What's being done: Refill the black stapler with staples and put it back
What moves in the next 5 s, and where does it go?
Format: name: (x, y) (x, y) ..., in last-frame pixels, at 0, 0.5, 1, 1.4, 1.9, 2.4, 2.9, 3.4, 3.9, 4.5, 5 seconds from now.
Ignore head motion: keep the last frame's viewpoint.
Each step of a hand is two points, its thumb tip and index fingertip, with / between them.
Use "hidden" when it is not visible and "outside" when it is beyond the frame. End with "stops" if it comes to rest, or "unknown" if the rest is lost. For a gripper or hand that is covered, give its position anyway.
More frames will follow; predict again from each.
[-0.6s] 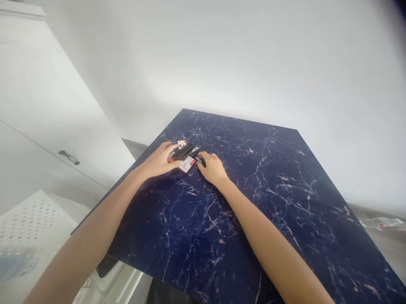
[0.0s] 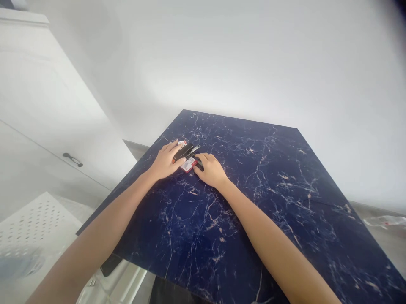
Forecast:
black stapler: (185, 152) (184, 152) (184, 153) (198, 164) (221, 181) (225, 186) (229, 187) (225, 184) (227, 185) stops
red and white staple box: (188, 165) (189, 165) (189, 165) (202, 180) (219, 201) (225, 206) stops
white box with stapler picture: (182, 144) (181, 144) (181, 144) (198, 155) (214, 166) (216, 170) (228, 173) stops
silver strip of staples: hidden hidden hidden hidden (231, 197) (237, 202) (237, 202) (237, 202) (237, 202) (235, 201) (254, 186)
left hand: (184, 159)/(184, 145) (183, 160)/(186, 149) (182, 161)/(185, 149) (194, 174)/(201, 161) (218, 190)/(224, 183) (211, 162)/(216, 160) (222, 185)/(228, 174) (221, 189)/(225, 180) stops
right hand: (195, 166)/(193, 157) (197, 158)/(193, 143) (202, 156)/(195, 145) (214, 155)/(209, 150) (242, 185)/(237, 176) (244, 195)/(237, 179) (241, 195)/(237, 187) (251, 193)/(247, 186) (257, 191)/(256, 189) (241, 202)/(238, 204) (260, 187)/(254, 182)

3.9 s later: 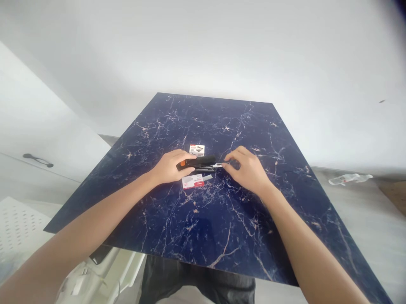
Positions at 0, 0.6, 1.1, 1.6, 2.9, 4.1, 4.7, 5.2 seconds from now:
silver strip of staples: (207, 177) (207, 177) (222, 160) (212, 168) (219, 164) (222, 165) (218, 166) hidden
left hand: (193, 167)/(195, 159) (193, 167)/(196, 158) (194, 168)/(197, 160) (205, 178)/(210, 166) (196, 166)/(201, 160) (189, 170)/(195, 158) stops
right hand: (225, 164)/(225, 163) (212, 177)/(210, 179) (227, 160)/(223, 156) (216, 169)/(211, 166) (225, 166)/(221, 166) (237, 163)/(233, 158) (227, 165)/(228, 164) (225, 167)/(220, 168)

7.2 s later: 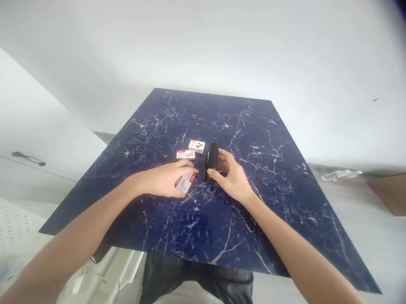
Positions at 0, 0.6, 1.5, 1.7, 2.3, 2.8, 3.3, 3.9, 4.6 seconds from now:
red and white staple box: (187, 182) (198, 176) (198, 177) (198, 177) (198, 177) (198, 177) (198, 177) (198, 177) hidden
red and white staple box: (186, 155) (186, 155) (189, 163) (189, 165) (198, 176) stops
white box with stapler picture: (197, 146) (197, 146) (197, 146) (197, 146) (197, 146) (197, 146) (197, 147) (199, 157) (200, 157)
left hand: (187, 193)/(201, 171) (201, 188)/(206, 162) (188, 171)/(192, 156) (186, 174)/(196, 160) (197, 188)/(203, 168) (199, 187)/(204, 165) (192, 151)/(193, 138) (198, 165)/(201, 156) (196, 192)/(205, 155)

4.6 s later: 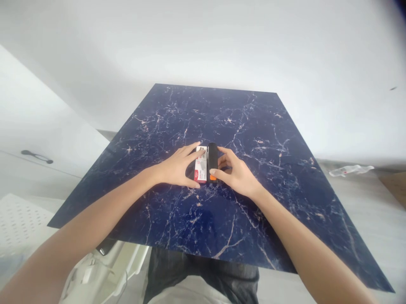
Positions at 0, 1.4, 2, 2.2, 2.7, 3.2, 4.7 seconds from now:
black stapler: (213, 160) (213, 161) (212, 161) (212, 161) (227, 153) (301, 136) (307, 146)
red and white staple box: (200, 171) (200, 171) (200, 171) (201, 171) (215, 163) (282, 146) (291, 152)
white box with stapler picture: (202, 153) (202, 154) (202, 154) (202, 154) (216, 147) (282, 132) (286, 138)
left hand: (198, 188)/(206, 150) (199, 187)/(206, 147) (198, 187)/(206, 147) (198, 186)/(207, 147) (213, 176)/(221, 140) (279, 161)/(286, 125) (210, 163)/(218, 160)
right hand: (212, 172)/(215, 150) (211, 171)/(214, 153) (211, 171)/(215, 153) (211, 171)/(214, 153) (225, 164)/(227, 148) (296, 144)/(298, 133) (216, 165)/(211, 149)

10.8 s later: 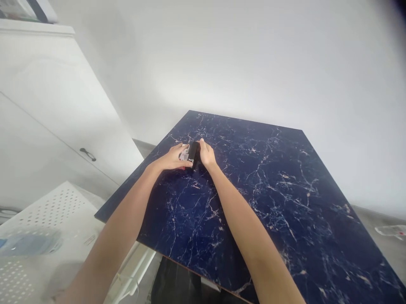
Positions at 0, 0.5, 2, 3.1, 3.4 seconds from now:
black stapler: (193, 155) (192, 152) (193, 154) (188, 147) (189, 148)
right hand: (202, 137)/(194, 143) (203, 137)/(194, 144) (213, 139)/(209, 145) (194, 147)/(190, 148) (197, 153)/(194, 149)

